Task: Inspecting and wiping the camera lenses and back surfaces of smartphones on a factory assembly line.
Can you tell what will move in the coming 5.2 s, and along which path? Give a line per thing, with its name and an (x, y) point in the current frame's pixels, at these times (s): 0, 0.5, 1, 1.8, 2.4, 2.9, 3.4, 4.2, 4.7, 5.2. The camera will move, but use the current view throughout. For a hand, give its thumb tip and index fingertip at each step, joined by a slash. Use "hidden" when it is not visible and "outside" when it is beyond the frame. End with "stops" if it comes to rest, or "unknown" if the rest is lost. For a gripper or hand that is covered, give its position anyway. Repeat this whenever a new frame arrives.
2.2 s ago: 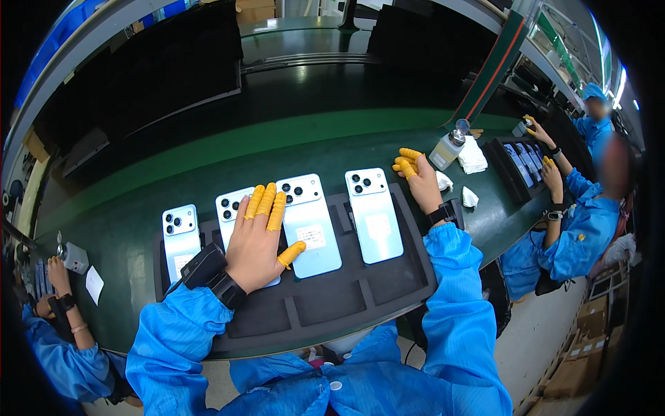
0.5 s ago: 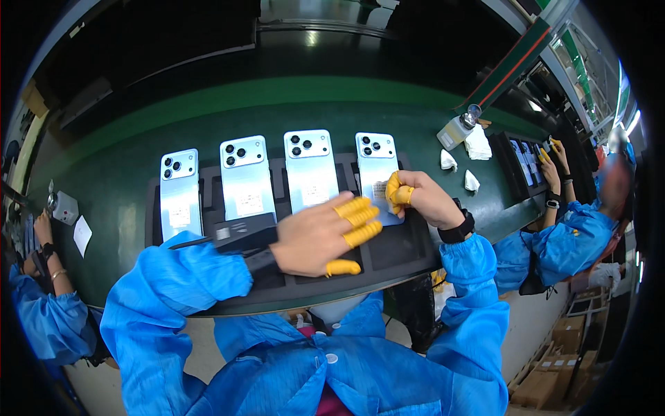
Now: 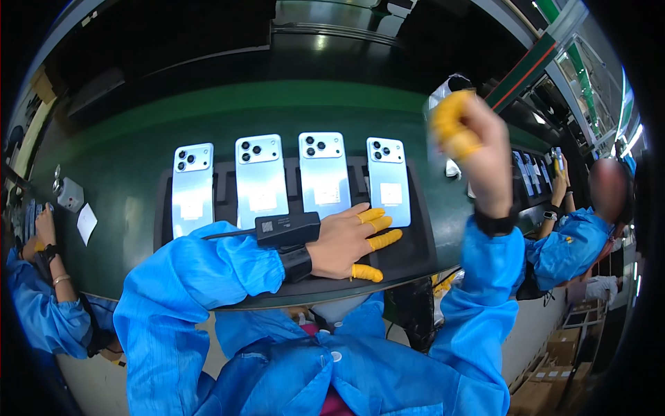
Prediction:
clear plastic protective films: (441, 116) (352, 190) (338, 184) (304, 179) (272, 134) (233, 169) (231, 169) (584, 215) (466, 298) (456, 298)
left hand: (376, 279)/(395, 230) (296, 322)/(326, 301) (314, 288)/(335, 256) (289, 347)/(313, 311) (282, 295)/(277, 231) (267, 352)/(272, 318) (212, 344)/(201, 316) (241, 284)/(208, 226) (227, 272)/(198, 225) (260, 316)/(241, 269)
right hand: (447, 131)/(442, 125) (316, 229)/(320, 213) (336, 205)/(337, 199) (264, 232)/(266, 209) (298, 106)/(286, 112) (196, 234)/(193, 215) (190, 233)/(189, 219) (612, 239)/(611, 220) (487, 280)/(485, 289) (476, 283)/(475, 286)

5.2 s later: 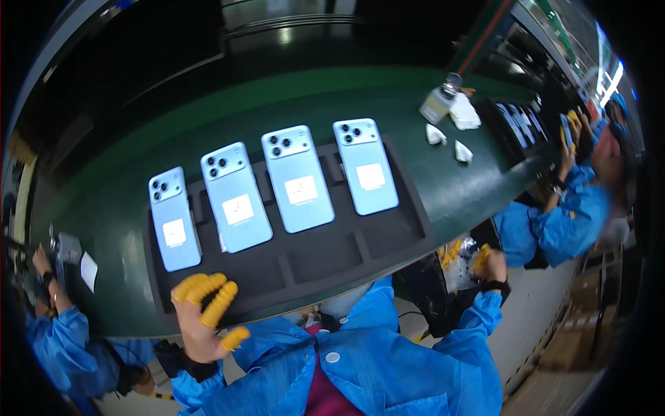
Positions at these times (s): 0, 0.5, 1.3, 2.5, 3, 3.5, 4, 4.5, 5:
small folded white wipe: (434, 135) (433, 137) (459, 97) (337, 154) (340, 157) (358, 167) (359, 167) (337, 170) (358, 177)
left hand: (254, 329)/(228, 288) (256, 310)/(245, 286) (86, 163)/(73, 121) (349, 280)/(363, 243) (349, 277)/(363, 243) (338, 271)/(364, 245) (349, 277)/(364, 245) (346, 272)/(365, 245) (344, 271)/(363, 245)
right hand: (478, 248)/(479, 252) (440, 149)/(437, 134) (464, 103)/(462, 92) (366, 182)/(354, 168) (370, 186)/(354, 171) (383, 188)/(364, 173) (384, 188)/(372, 172) (368, 202)/(358, 189) (387, 204)/(369, 187)

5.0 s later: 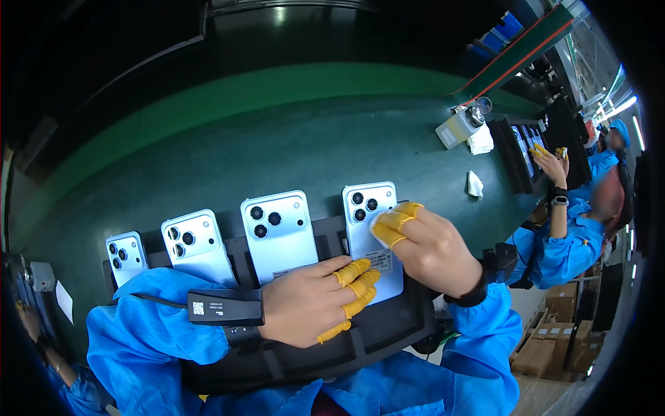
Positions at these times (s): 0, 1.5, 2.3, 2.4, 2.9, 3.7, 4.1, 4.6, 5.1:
small folded white wipe: (376, 227) (380, 190) (417, 201) (331, 217) (292, 228) (307, 241) (307, 230) (288, 207) (295, 193)
left hand: (346, 320)/(369, 292) (349, 321)/(368, 291) (285, 327)/(310, 299) (271, 331)/(294, 301) (275, 332)/(297, 308) (281, 326)/(296, 307) stops
right hand: (401, 248)/(384, 228) (410, 209)/(399, 200) (440, 225)/(430, 214) (368, 234)/(354, 224) (321, 243)/(303, 230) (330, 254)/(315, 240) (342, 249)/(323, 235) (318, 215)/(302, 205) (336, 198)/(316, 187)

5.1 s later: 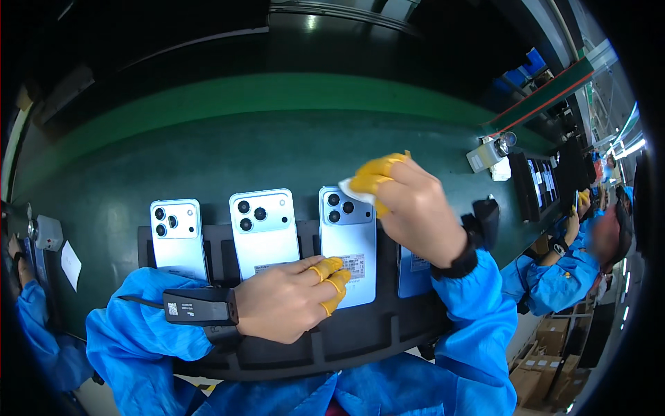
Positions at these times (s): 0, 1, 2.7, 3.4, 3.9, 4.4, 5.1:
small folded white wipe: (352, 189) (362, 236) (340, 230) (310, 227) (344, 223) (369, 212) (240, 228)
left hand: (317, 310)/(334, 294) (314, 305)/(332, 293) (303, 315)/(329, 293) (306, 315)/(320, 296) (309, 313)/(318, 298) (306, 310)/(329, 289) (245, 328)/(276, 299)
right hand: (387, 198)/(374, 187) (384, 244)/(374, 238) (368, 238)/(352, 230) (339, 254)/(328, 245) (371, 236)/(356, 226) (395, 228)/(388, 220) (267, 243)/(257, 239)

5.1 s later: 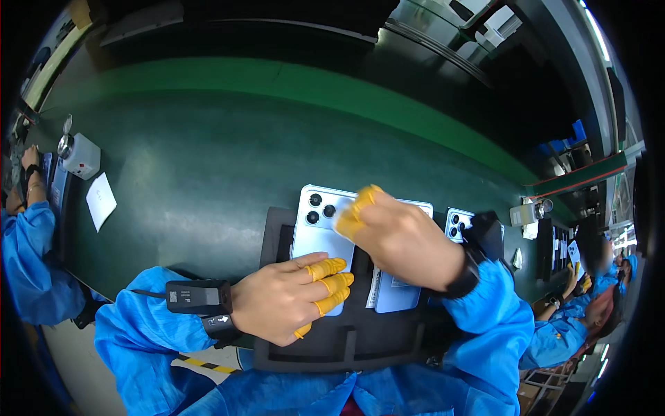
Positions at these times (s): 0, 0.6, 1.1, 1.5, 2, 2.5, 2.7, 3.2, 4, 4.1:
small folded white wipe: (342, 219) (344, 235) (319, 223) (339, 226) (306, 225) (305, 221) (358, 230) (345, 238) (325, 224) (342, 231)
left hand: (302, 315)/(345, 294) (310, 314)/(350, 292) (312, 314)/(352, 292) (316, 314)/(348, 290) (308, 316)/(342, 293) stops
right hand: (364, 240)/(358, 234) (370, 256)/(363, 244) (357, 248)/(351, 237) (371, 260)/(359, 242) (349, 261)/(334, 245) (346, 260)/(333, 246) (386, 255)/(369, 240) (379, 260)/(356, 242) (347, 258)/(332, 241) (364, 260)/(358, 248)

